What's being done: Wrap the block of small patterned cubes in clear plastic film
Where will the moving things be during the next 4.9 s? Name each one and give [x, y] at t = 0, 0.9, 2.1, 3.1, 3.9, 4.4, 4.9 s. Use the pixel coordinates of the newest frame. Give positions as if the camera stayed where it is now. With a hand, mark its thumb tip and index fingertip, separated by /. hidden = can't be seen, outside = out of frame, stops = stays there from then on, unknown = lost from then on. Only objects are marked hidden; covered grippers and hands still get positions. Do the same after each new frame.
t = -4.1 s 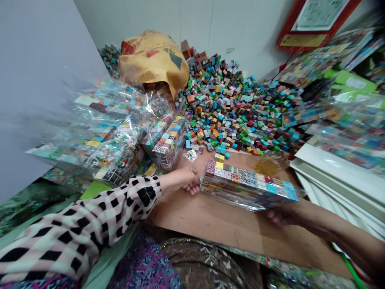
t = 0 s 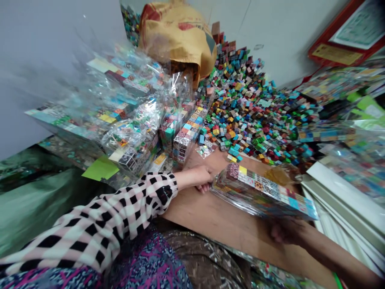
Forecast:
block of patterned cubes in clear plastic: [263, 194] [264, 194] [255, 189] [246, 187] [248, 188] [247, 189] [244, 190]
left hand: [218, 178]/[214, 182] [210, 183]/[210, 183] [212, 183]/[217, 161] unknown
right hand: [265, 212]/[273, 225] [271, 212]/[269, 215] [284, 219]/[282, 204] [263, 209]/[259, 197] [264, 219]/[259, 200] [276, 215]/[261, 195] [259, 218]/[264, 200]

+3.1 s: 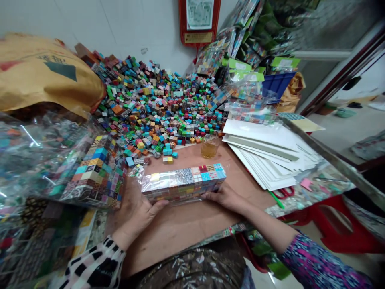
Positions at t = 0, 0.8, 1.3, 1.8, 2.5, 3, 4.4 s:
right hand: [202, 196]/[199, 184] [206, 204]/[199, 188] [208, 196]/[199, 182] [206, 203]/[205, 183] [183, 214]/[178, 193] [159, 209]/[146, 201] [160, 210]/[151, 199]

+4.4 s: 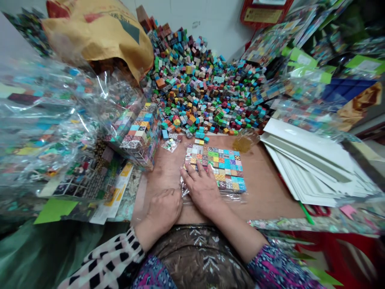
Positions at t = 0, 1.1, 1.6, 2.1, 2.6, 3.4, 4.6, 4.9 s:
block of patterned cubes in clear plastic: [215, 170] [215, 168] [214, 169] [214, 166] [210, 165] [211, 162] [217, 161] [218, 162]
left hand: [177, 197]/[175, 201] [182, 201]/[180, 207] [184, 203]/[181, 210] [185, 200]/[184, 195] [229, 205]/[243, 198] [228, 202]/[238, 191] [228, 204]/[238, 193] [203, 207]/[211, 202]
right hand: [187, 182]/[180, 169] [185, 181]/[181, 169] [187, 178]/[180, 168] [236, 192]/[236, 177] [247, 193]/[240, 190] [239, 202]/[238, 207] [242, 212]/[243, 224] [245, 212]/[244, 217]

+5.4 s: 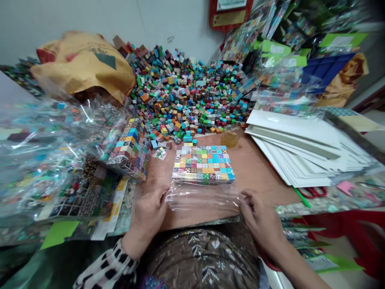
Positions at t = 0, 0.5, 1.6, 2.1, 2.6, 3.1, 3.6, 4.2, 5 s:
block of patterned cubes in clear plastic: [203, 165] [201, 146] [206, 171] [203, 168] [201, 171] stops
left hand: [165, 193]/[168, 188] [139, 93]/[152, 91] [158, 134]/[159, 129] [173, 148]/[172, 147] [179, 158]/[173, 147] [180, 163]/[173, 156] [181, 170]/[175, 157] stops
right hand: [242, 199]/[240, 194] [257, 84]/[259, 80] [265, 153]/[256, 122] [231, 147]/[230, 148] [198, 154]/[201, 132] [154, 133]/[168, 140] [156, 123]/[164, 130] [157, 124]/[160, 120] [182, 151]/[183, 155]

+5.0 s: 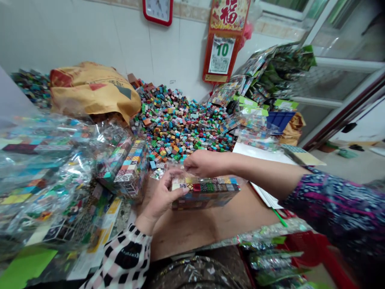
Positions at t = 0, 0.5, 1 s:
right hand: [191, 172]/[192, 176] [229, 162]/[226, 164] [239, 161]/[240, 165]

